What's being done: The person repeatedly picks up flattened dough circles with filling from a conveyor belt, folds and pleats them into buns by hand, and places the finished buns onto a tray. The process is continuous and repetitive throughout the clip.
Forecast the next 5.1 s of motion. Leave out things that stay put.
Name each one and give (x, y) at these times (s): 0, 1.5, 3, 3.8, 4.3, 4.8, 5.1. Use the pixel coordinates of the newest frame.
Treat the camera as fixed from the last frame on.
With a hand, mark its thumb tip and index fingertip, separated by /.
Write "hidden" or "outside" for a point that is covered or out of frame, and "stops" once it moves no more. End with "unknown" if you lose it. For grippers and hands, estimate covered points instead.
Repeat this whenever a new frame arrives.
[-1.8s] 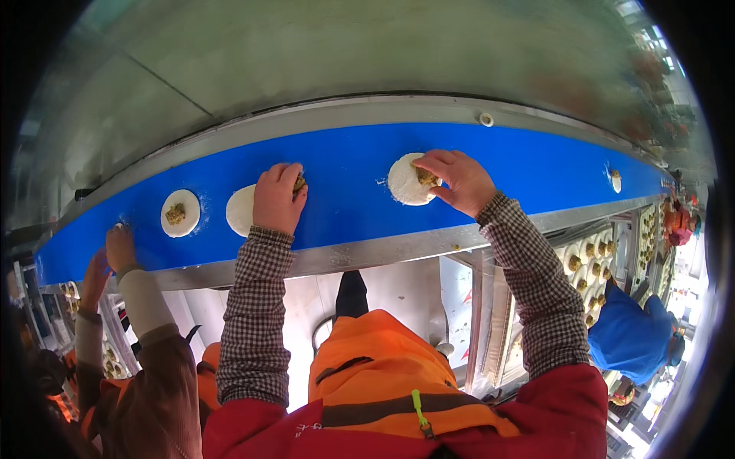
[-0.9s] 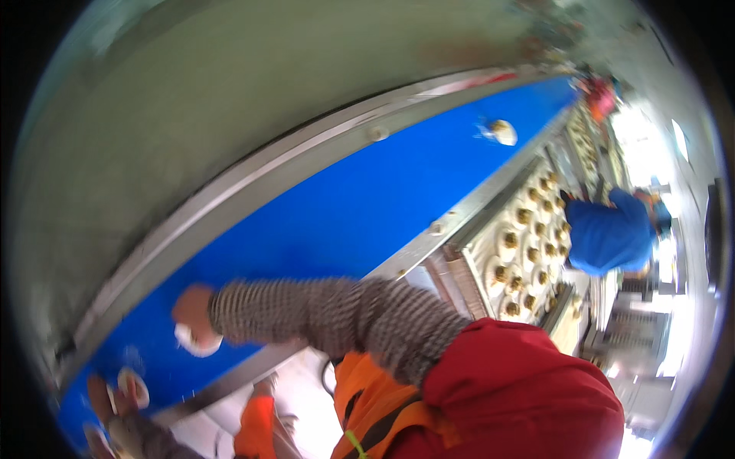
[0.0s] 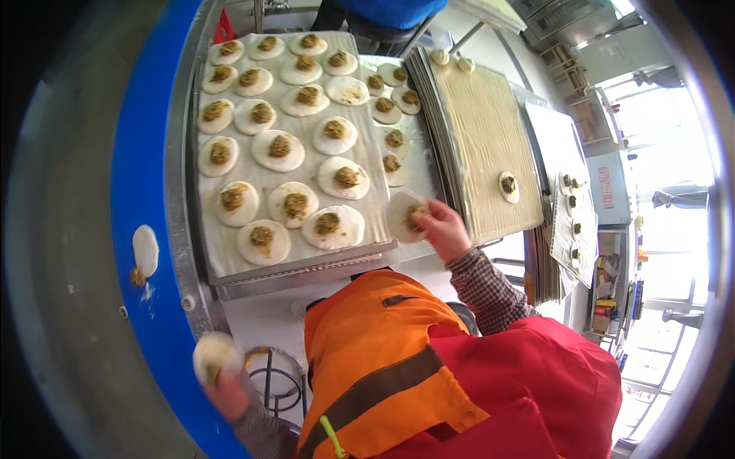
dough circle with filling: (408, 217) (420, 163) stops
dough circle with filling: (217, 359) (403, 212) stops
dough circle with filling: (145, 251) (236, 423) (410, 217) (428, 192) stops
dough circle with filling: hidden outside outside outside (140, 107) (133, 164) (132, 205)
left hand: (233, 375)/(221, 363) (227, 426)/(218, 426) (421, 221)/(409, 211) (225, 104)/(221, 98) (144, 121)/(128, 125) (140, 168)/(129, 169) (135, 208)/(130, 220)
right hand: (413, 216)/(406, 205) (318, 287)/(307, 280) (409, 247)/(406, 230) (431, 241)/(431, 237) (432, 266)/(433, 260) (424, 269)/(423, 264) (423, 274)/(424, 270)

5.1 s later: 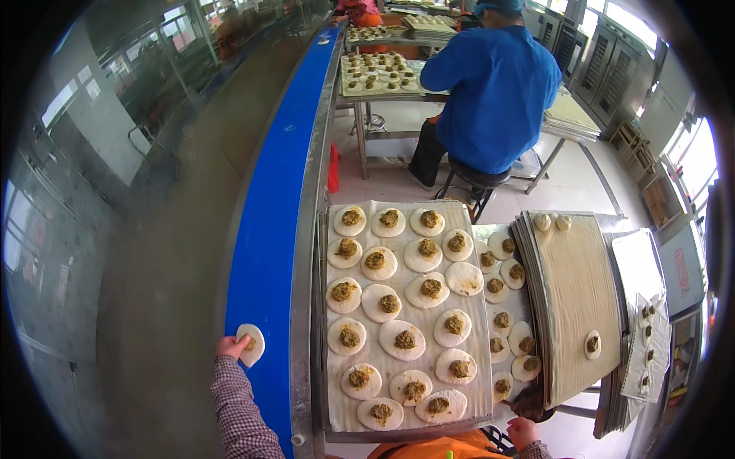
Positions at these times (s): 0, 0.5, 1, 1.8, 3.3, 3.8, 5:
dough circle with filling: (249, 344) (345, 365) (482, 369) (515, 301) stops
filled dough circle, pleated bun: (593, 344) (593, 344) (593, 344) (593, 344) (548, 414) (535, 416) (551, 407)
left hand: (247, 337)/(239, 343) (238, 386)/(227, 388) (446, 370)/(441, 358) (561, 328)/(557, 309) (567, 412)/(561, 404) (549, 417)/(545, 409) (560, 405)/(558, 396)
right hand: (509, 428)/(511, 424) (515, 415)/(515, 411) (561, 388)/(559, 383) (524, 447)/(520, 451) (573, 407)/(570, 404) (558, 409)/(558, 404) (569, 406)/(569, 403)

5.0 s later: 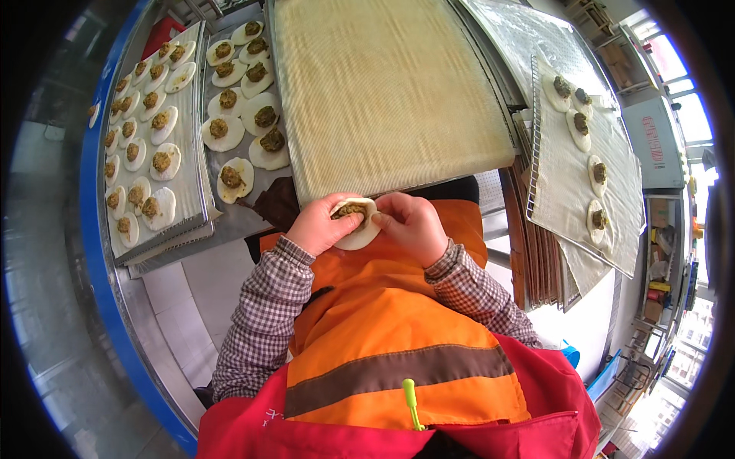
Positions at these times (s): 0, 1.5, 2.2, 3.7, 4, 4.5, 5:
filled dough circle, pleated bun: (355, 223) (379, 198) (371, 185) (330, 169) (327, 169) (334, 159) (358, 165)
left hand: (360, 217)/(362, 203) (385, 199)/(386, 188) (366, 190)/(373, 170) (297, 134)/(336, 146) (291, 135)/(339, 147) (332, 139)/(351, 142) (340, 121)/(377, 152)
right hand: (377, 220)/(380, 214) (400, 198)/(407, 190) (384, 183)/(385, 175) (347, 167)/(349, 154) (346, 167)/(348, 149) (359, 168)/(359, 150) (373, 178)/(381, 167)

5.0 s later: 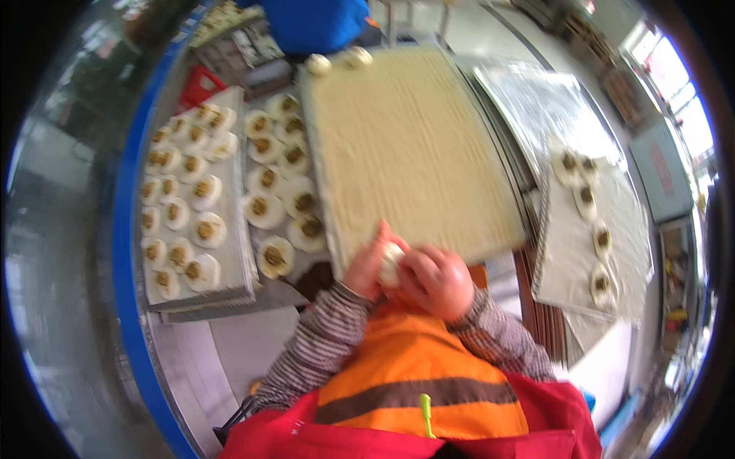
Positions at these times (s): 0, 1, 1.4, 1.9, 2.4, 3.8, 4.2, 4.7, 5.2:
filled dough circle, pleated bun: (390, 264) (483, 256) (503, 240) (507, 241) (456, 241) (394, 54) stops
dough circle with filling: (566, 166) (566, 166) (566, 166) (566, 166) (566, 166) hidden (553, 171) (554, 171) (497, 192)
left hand: (374, 220)/(405, 248) (486, 209)/(500, 244) (499, 198)/(514, 229) (509, 191)/(522, 231) (437, 188)/(470, 219) (441, 159)/(454, 173) (563, 161)/(548, 147) (559, 180)/(557, 160) (498, 184)/(497, 170)
right hand: (403, 277)/(409, 269) (601, 220)/(601, 216) (588, 207)/(588, 204) (547, 224)/(545, 215) (483, 259)/(478, 230) (509, 98)/(510, 90) (619, 266)/(622, 256) (605, 319)/(608, 309) (563, 215)/(560, 202)

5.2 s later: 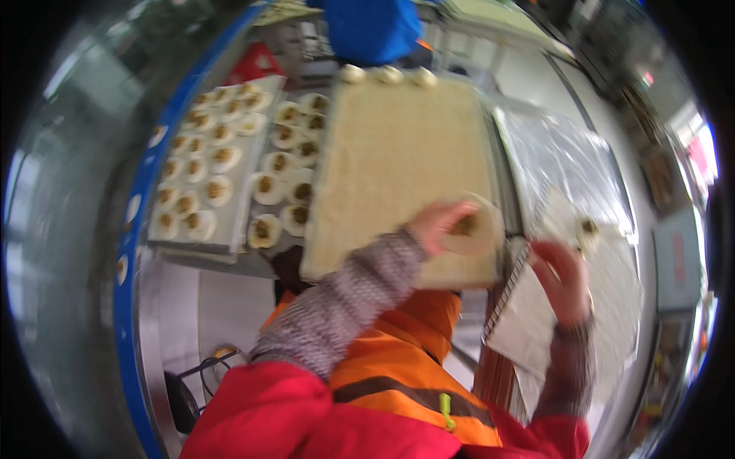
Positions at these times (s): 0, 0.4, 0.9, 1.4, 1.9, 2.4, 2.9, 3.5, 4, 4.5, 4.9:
dough circle with filling: (471, 225) (356, 261) (326, 275) (346, 278) (337, 287) (328, 281) (329, 269) (347, 247) (368, 206) (427, 207) (427, 207)
dough circle with filling: hidden hidden hidden hidden hidden (168, 86) (168, 86) (168, 86) (168, 86) (168, 86) (119, 194)
left hand: (473, 217)/(480, 204) (361, 252)/(365, 239) (336, 267)/(343, 262) (360, 273)/(366, 259) (350, 285)/(359, 273) (343, 278)/(353, 265) (336, 265)/(342, 257) (351, 244)/(356, 235) (376, 207)/(377, 195) (268, 163)/(272, 155) (146, 203)/(138, 201)
right hand: (534, 263)/(534, 250) (381, 257)/(384, 248) (345, 268)/(350, 259) (371, 267)/(371, 265) (355, 277)/(356, 269) (349, 276)/(354, 268) (348, 274)/(349, 269) (358, 250)/(361, 249) (389, 208)/(388, 207) (485, 209)/(489, 203) (264, 177)/(266, 172)

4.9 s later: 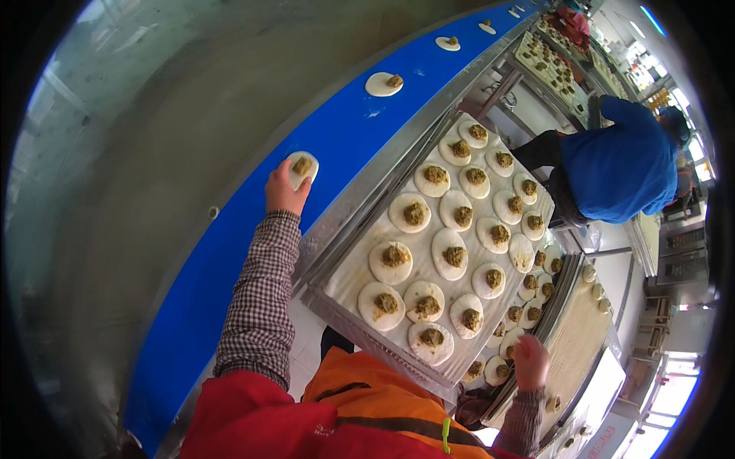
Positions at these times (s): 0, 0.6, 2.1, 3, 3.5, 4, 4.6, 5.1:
dough circle with filling: (300, 170) (231, 227) (540, 391) (542, 391) (543, 391) (543, 391) (543, 391) hidden
dough circle with filling: (384, 84) (344, 132) (550, 367) (556, 367) (560, 367) (560, 367) (560, 367) hidden
dough circle with filling: (448, 44) (448, 44) (448, 44) (226, 269) (193, 323) (210, 303) (534, 362) hidden
dough circle with filling: (487, 28) (487, 28) (487, 28) (333, 132) (296, 190) (490, 296) (571, 361) (584, 355)
dough circle with filling: (513, 13) (513, 13) (513, 13) (513, 13) (513, 13) (513, 13) (513, 13) (355, 135)
left hand: (305, 180)/(291, 164) (240, 258)/(227, 241) (524, 395)/(524, 393) (226, 278)/(218, 265) (186, 325)/(184, 316) (214, 298)/(222, 294) (535, 363)/(536, 360) (379, 152)/(366, 131)
right hand: (520, 346)/(521, 340) (349, 128)/(343, 115) (554, 370)/(560, 366) (360, 126)/(360, 110) (293, 200)/(307, 186) (447, 294)/(462, 266) (568, 360)/(569, 356) (548, 276)/(549, 267)

